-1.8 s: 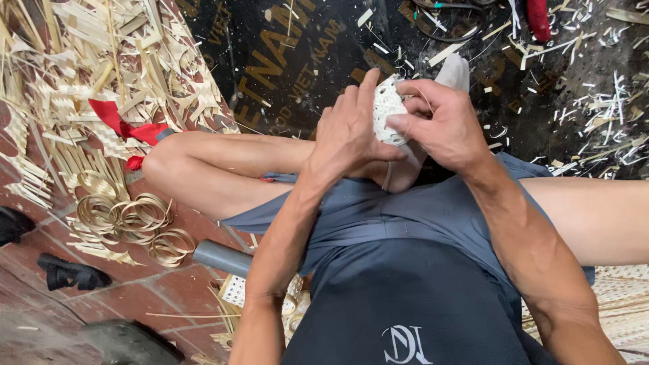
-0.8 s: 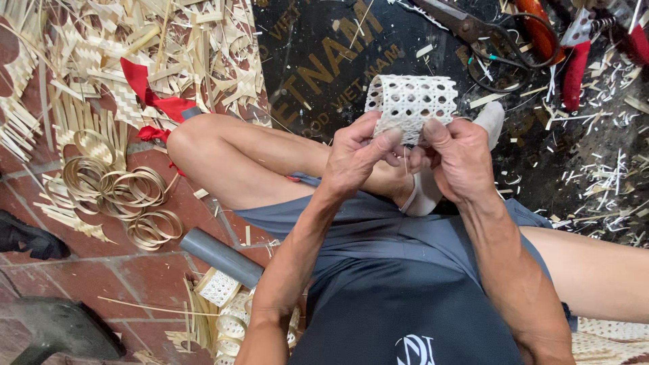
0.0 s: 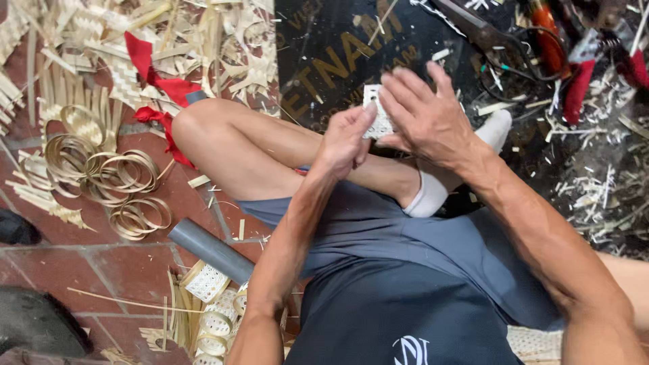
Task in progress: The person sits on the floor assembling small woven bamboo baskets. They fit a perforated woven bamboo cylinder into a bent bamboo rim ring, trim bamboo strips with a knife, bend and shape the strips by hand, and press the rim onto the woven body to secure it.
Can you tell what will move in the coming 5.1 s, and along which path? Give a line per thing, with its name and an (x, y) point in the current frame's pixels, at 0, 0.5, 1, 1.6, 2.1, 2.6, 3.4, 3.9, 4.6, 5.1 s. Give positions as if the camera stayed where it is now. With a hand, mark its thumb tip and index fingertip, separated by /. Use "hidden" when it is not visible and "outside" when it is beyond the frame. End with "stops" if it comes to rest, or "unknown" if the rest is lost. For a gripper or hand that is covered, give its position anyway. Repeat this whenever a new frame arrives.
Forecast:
white perforated woven bamboo cylinder: (379, 112) (374, 111) (375, 113) (379, 78) (382, 83) (373, 80) (391, 72) (399, 76) (391, 110) (411, 61)
wide tan bamboo ring: hidden hidden hidden hidden hidden hidden (526, 28) (503, 67) (459, 75) (429, 78)
left hand: (375, 107)/(382, 125) (375, 109)/(383, 116) (376, 114)/(382, 120) (368, 106)/(356, 54) (383, 111)/(380, 43) (388, 113)/(349, 40) (403, 108)/(372, 34) (406, 111)/(380, 37) (407, 141)/(362, 72) (424, 94)/(386, 23)
right hand: (384, 135)/(387, 90) (385, 135)/(384, 77) (379, 149)/(378, 85) (379, 100)/(394, 110) outside unknown

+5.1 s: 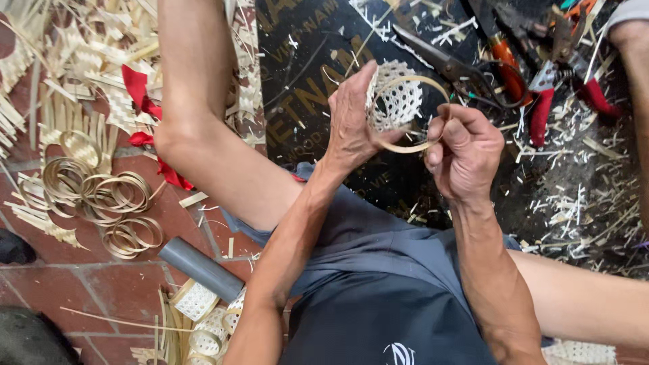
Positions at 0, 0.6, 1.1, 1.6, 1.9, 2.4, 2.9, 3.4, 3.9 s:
white perforated woven bamboo cylinder: (393, 96) (381, 75) (331, 83) (366, 90) (386, 105) (412, 108) (401, 115) (389, 97) (377, 114)
wide tan bamboo ring: (409, 114) (461, 100) (460, 127) (408, 101) (390, 105) (414, 110) (439, 79) (377, 106) (391, 95)
left hand: (406, 125)/(369, 64) (402, 114)/(343, 45) (372, 115)/(289, 57) (386, 124)/(333, 61) (398, 132)/(363, 71) (407, 136)/(396, 73) (398, 141)/(387, 84) (377, 120)/(366, 80) (377, 145)/(359, 81)
right hand: (451, 122)/(444, 107) (469, 143)/(476, 132) (491, 142)/(478, 115) (427, 96)/(408, 81) (417, 86)/(416, 69) (440, 91)/(441, 78) (446, 85)/(458, 74) (378, 123)/(383, 108) (404, 112)/(403, 99)

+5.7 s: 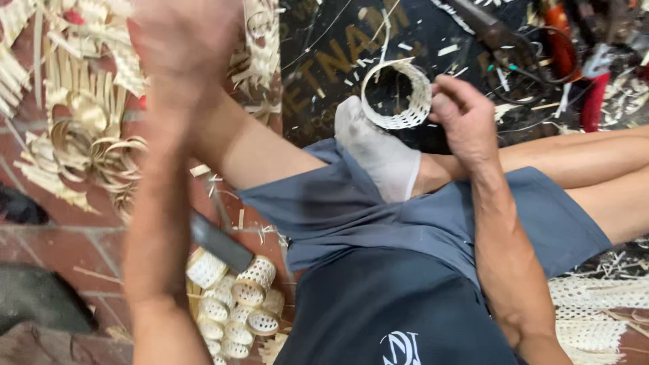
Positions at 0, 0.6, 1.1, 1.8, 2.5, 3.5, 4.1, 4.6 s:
white perforated woven bamboo cylinder: (396, 94) (404, 96) (419, 77) (422, 80) (423, 89) (249, 39) (411, 77) (416, 79)
wide tan bamboo ring: (394, 94) (402, 94) (419, 75) (422, 78) hidden (257, 28) (411, 76) (416, 76)
left hand: (220, 18)/outside (383, 76)/(387, 67) (389, 63)/(395, 67) (388, 70)/(398, 69) (399, 75)/(421, 57) (200, 39)/(191, 11) (398, 52)/(407, 22) (404, 52)/(406, 33)
right hand: (435, 95)/(437, 78) (440, 91)/(438, 68) (459, 77)/(441, 65) (445, 99)/(445, 75) (450, 72)/(445, 73) (338, 29)/outside (493, 23)/outside (437, 86)/(445, 55)

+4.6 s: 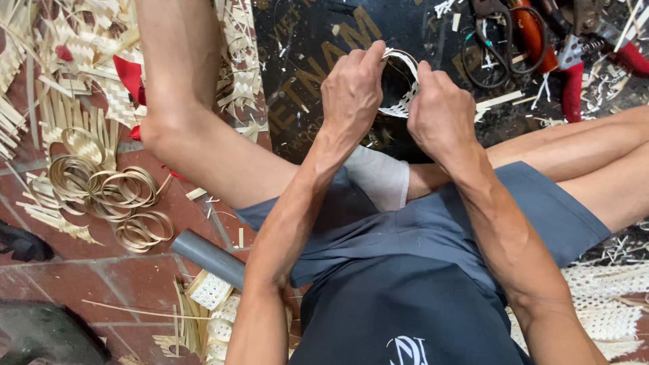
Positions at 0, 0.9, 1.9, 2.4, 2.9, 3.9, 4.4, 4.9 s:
wide tan bamboo ring: (398, 81) (395, 98) (396, 84) (404, 75) (398, 72) stops
pale bamboo ring: hidden hidden hidden hidden hidden hidden (161, 88) (408, 96)
left hand: (381, 60)/(380, 42) (351, 98)/(358, 78) (373, 87)/(370, 67) (388, 77)/(371, 53) (154, 166)/(151, 162) (95, 162)/(89, 157) (116, 86)/(97, 68) (357, 89)/(381, 62)
right hand: (418, 90)/(421, 60) (436, 121)/(447, 102) (424, 67)/(419, 53) (429, 55)/(427, 38) (505, 59)/(503, 47) (484, 43)/(475, 54) (442, 52)/(436, 47) (446, 80)/(444, 53)

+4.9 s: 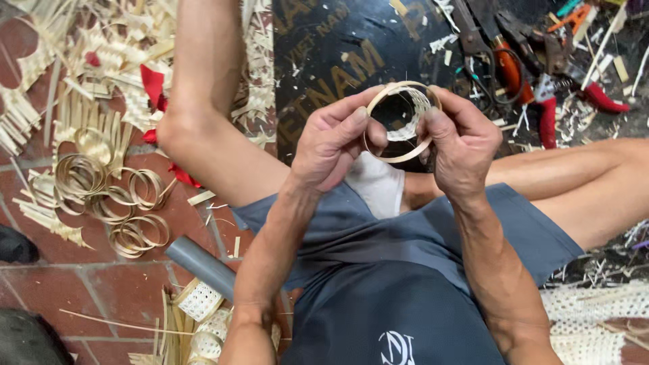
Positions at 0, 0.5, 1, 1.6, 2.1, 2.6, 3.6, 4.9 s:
pale bamboo ring: (402, 122) (409, 130) (399, 148) (418, 150) (176, 115) (182, 170) stops
thin bamboo ring: hidden hidden hidden hidden hidden (140, 176) (423, 160) (413, 144)
left hand: (359, 113)/(380, 92) (368, 123)/(378, 105) (367, 145)/(373, 127) (388, 169)/(389, 149) (172, 140)/(165, 129) (129, 153)/(136, 159) (373, 166)/(383, 158) (382, 165)/(389, 145)
right hand: (433, 111)/(432, 90) (436, 154)/(448, 131) (407, 175)/(412, 169) (444, 143)/(453, 133) (411, 114)/(405, 106) (394, 124)/(392, 119) (450, 131)/(443, 111) (436, 128)/(434, 116)

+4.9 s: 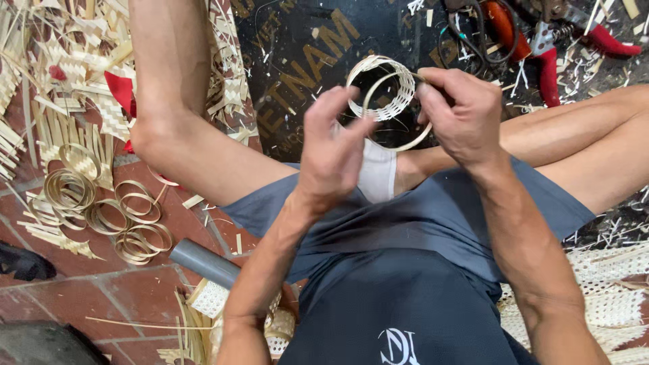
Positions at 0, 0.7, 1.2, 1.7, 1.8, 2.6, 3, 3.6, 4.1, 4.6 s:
wide tan bamboo ring: (380, 86) hidden hidden hidden hidden hidden (372, 76) (377, 73) hidden hidden
thin bamboo ring: (399, 112) (382, 84) (377, 80) (376, 79) (378, 78) (373, 84) (385, 100) (382, 94) (371, 83) (369, 84)
left hand: (365, 140)/(368, 118) (359, 97)/(357, 81) (360, 68)/(363, 57) (359, 54)/(379, 51) (361, 53)/(376, 44) (356, 90)/(356, 58) (344, 78)/(339, 59) (348, 69)/(348, 58) (353, 76)/(352, 55) (351, 76)/(351, 59)
right hand: (421, 90)/(418, 77) (402, 68)/(408, 62) (397, 62)/(402, 60) (399, 58)/(401, 62) (398, 57)/(401, 62) (396, 74)/(396, 58) (411, 76)/(409, 66) (409, 67)/(405, 54) (375, 74)/(386, 57) (380, 64)/(387, 64)

